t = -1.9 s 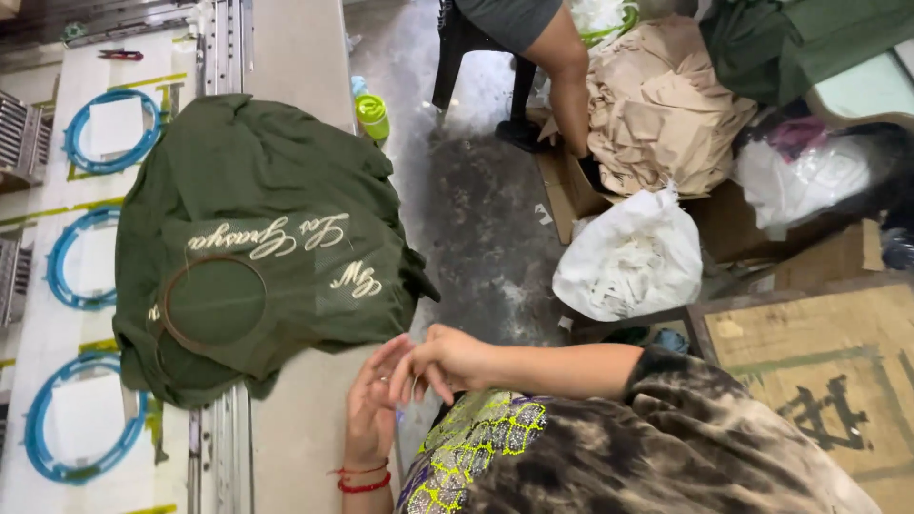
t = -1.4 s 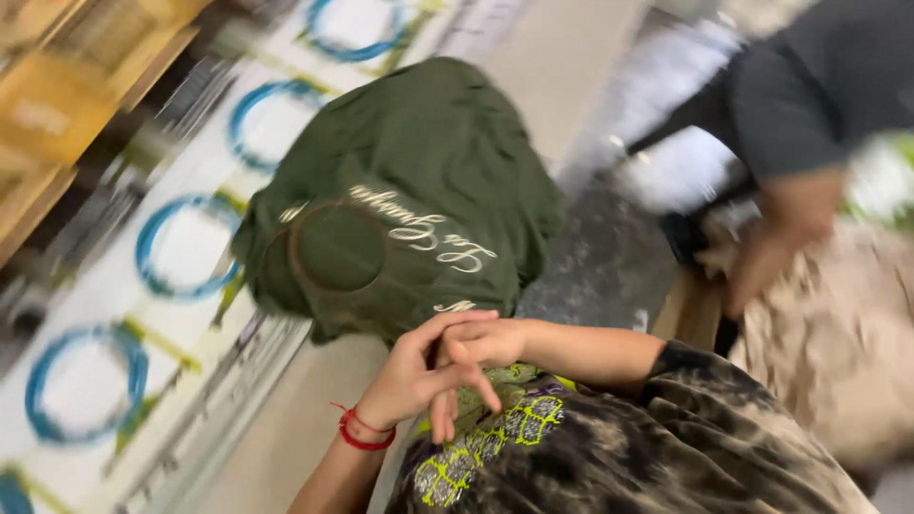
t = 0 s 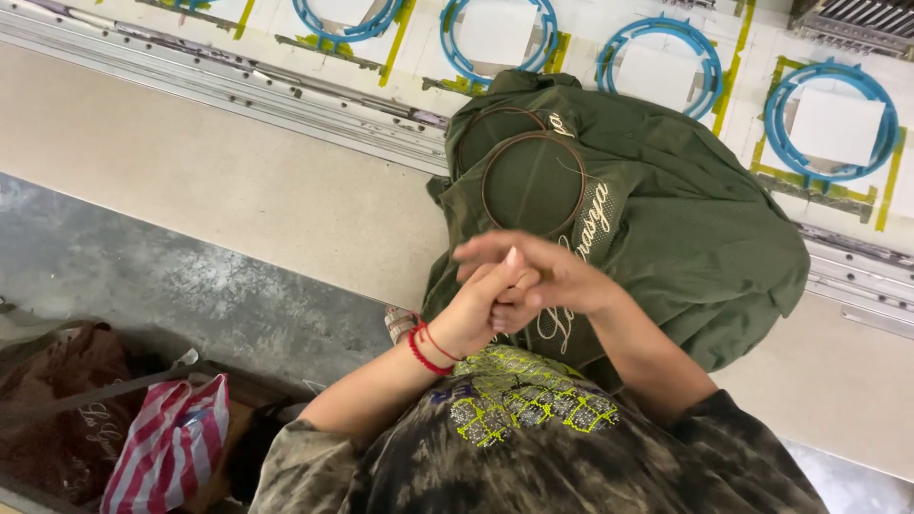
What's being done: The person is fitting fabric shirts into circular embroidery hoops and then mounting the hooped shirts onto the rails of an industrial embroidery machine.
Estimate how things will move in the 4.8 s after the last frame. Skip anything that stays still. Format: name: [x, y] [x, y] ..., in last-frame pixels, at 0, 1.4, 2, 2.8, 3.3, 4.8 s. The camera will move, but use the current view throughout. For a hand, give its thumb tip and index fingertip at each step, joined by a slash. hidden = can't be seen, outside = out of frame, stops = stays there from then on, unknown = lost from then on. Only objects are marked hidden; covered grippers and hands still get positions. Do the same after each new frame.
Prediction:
hooped green shirt: [600, 236] [581, 262] [380, 231] outside outside outside
left hand: [515, 242]/[503, 292] [496, 239]/[476, 231] [246, 205]/[267, 188] outside outside outside
right hand: [525, 294]/[480, 229] [491, 159]/[508, 141] [293, 107]/[307, 109] outside outside outside

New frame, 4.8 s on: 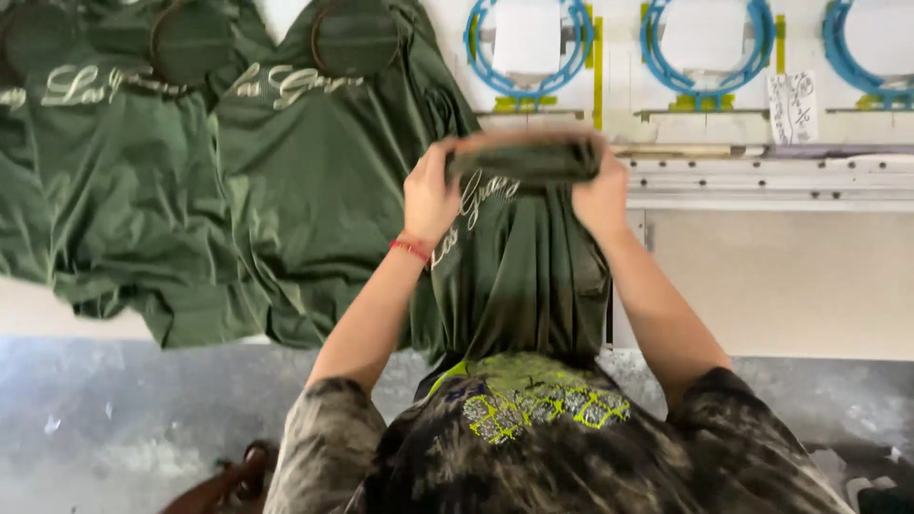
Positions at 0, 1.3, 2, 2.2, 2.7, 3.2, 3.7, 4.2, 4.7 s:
hooped green shirt: [521, 236] [525, 154] [527, 131] [540, 139] [519, 154] [522, 157] [525, 150] [528, 168] [528, 148]
left hand: [459, 167]/[459, 142] [484, 75]/[476, 34] [388, 128]/[402, 144] [359, 104]/[366, 116] [425, 174]/[425, 156] [511, 36]/[503, 7] [583, 25]/outside [582, 28]/outside [455, 104]/[441, 55]
right hand: [567, 163]/[580, 139] [579, 76]/[607, 37] [671, 163]/[676, 180] [710, 172]/[715, 183] [609, 156]/[610, 146] [560, 22]/[574, 3] [596, 66]/[616, 51] [601, 83]/[601, 60] [487, 23]/[471, 4]

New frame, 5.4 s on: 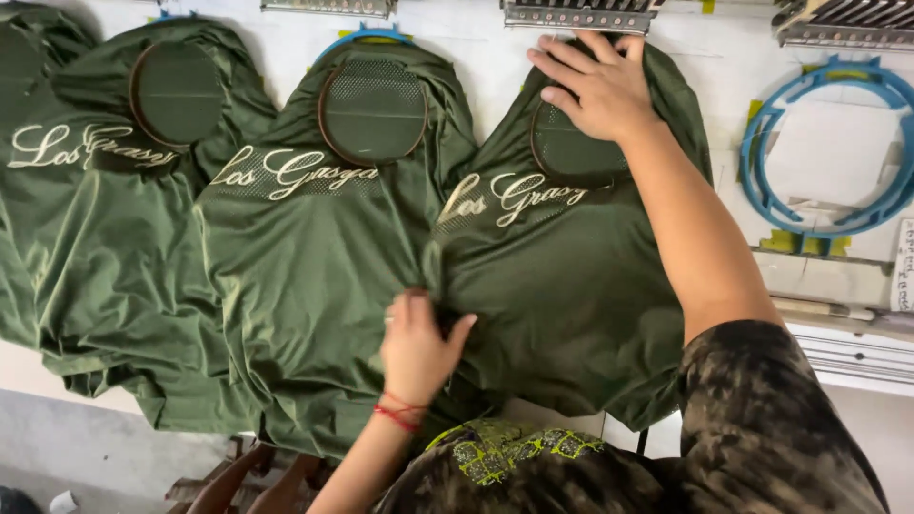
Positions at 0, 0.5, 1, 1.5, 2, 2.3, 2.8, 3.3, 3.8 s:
left hand: [465, 314]/[423, 298] [417, 315]/[417, 277] [607, 105]/[606, 47] [612, 213]/[622, 135] [602, 337]/[621, 283] [567, 468]/[603, 437] outside outside outside
right hand: [544, 87]/[529, 49] [555, 92]/[539, 53] [639, 98]/[649, 54] [685, 253]/[697, 216] [630, 391]/[652, 359] [656, 481]/[695, 460] outside outside outside

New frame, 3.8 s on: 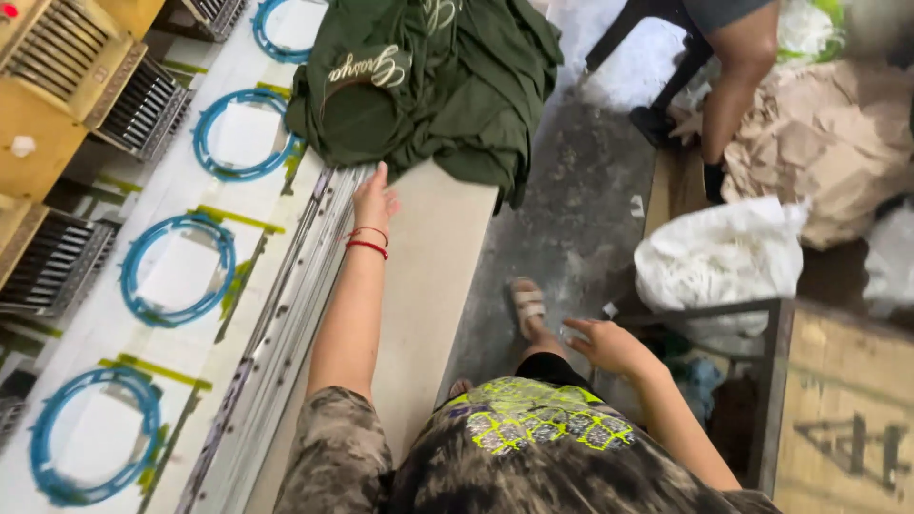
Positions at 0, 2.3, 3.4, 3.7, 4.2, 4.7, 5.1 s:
hooped green shirt: [393, 71] hidden hidden outside outside outside outside

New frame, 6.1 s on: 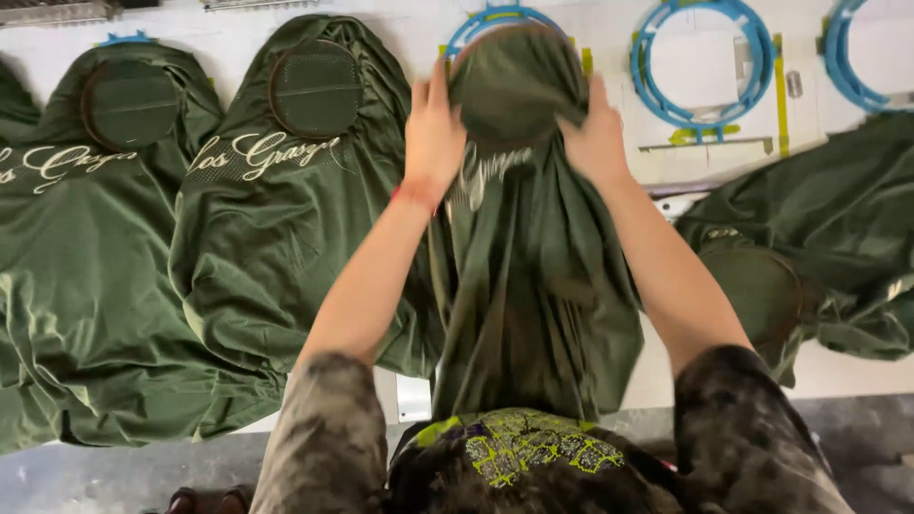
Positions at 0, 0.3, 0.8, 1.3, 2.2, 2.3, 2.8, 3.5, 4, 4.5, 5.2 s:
hooped green shirt: [528, 228] [512, 219] [505, 223] [510, 216] [511, 250] [524, 239] [525, 230] [525, 236] [528, 217] stops
left hand: [453, 115]/[443, 65] [467, 70]/[465, 51] [461, 79]/[471, 48] [469, 267]/[442, 257] [297, 320]/[281, 286] [248, 292]/[301, 248] [423, 416]/[431, 402] [531, 150]/[500, 98] [516, 51]/[505, 24] [545, 46]/[555, 10] [555, 21]/outside
right hand: [564, 117]/[576, 78] [554, 93]/[570, 52] [552, 114]/[562, 69] [576, 240]/[600, 218] [681, 291]/[679, 300] [708, 297]/[697, 314] [683, 287]/[688, 270] [534, 141]/[537, 131] [560, 47]/[568, 38] [601, 76]/[622, 53] [569, 119]/[563, 94]

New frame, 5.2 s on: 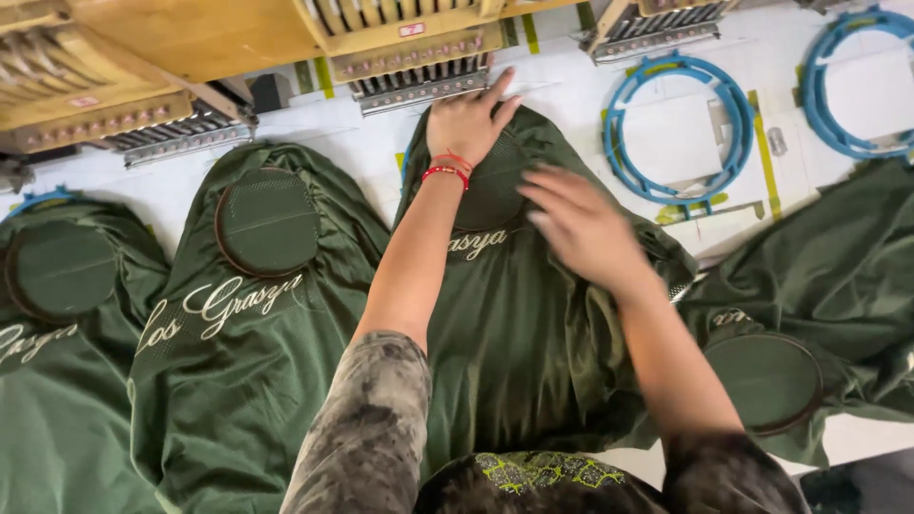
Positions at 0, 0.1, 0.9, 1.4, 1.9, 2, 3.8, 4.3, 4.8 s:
hooped green shirt: [521, 300] [515, 296] [504, 289] [509, 361] stops
left hand: [518, 99]/[508, 68] [511, 102]/[507, 66] [413, 237]/[413, 133] [428, 391]/[478, 383] outside outside outside outside outside
right hand: [551, 213]/[540, 187] [503, 178]/[495, 144] [478, 113]/[477, 84] [508, 362]/[493, 311] outside outside outside outside outside

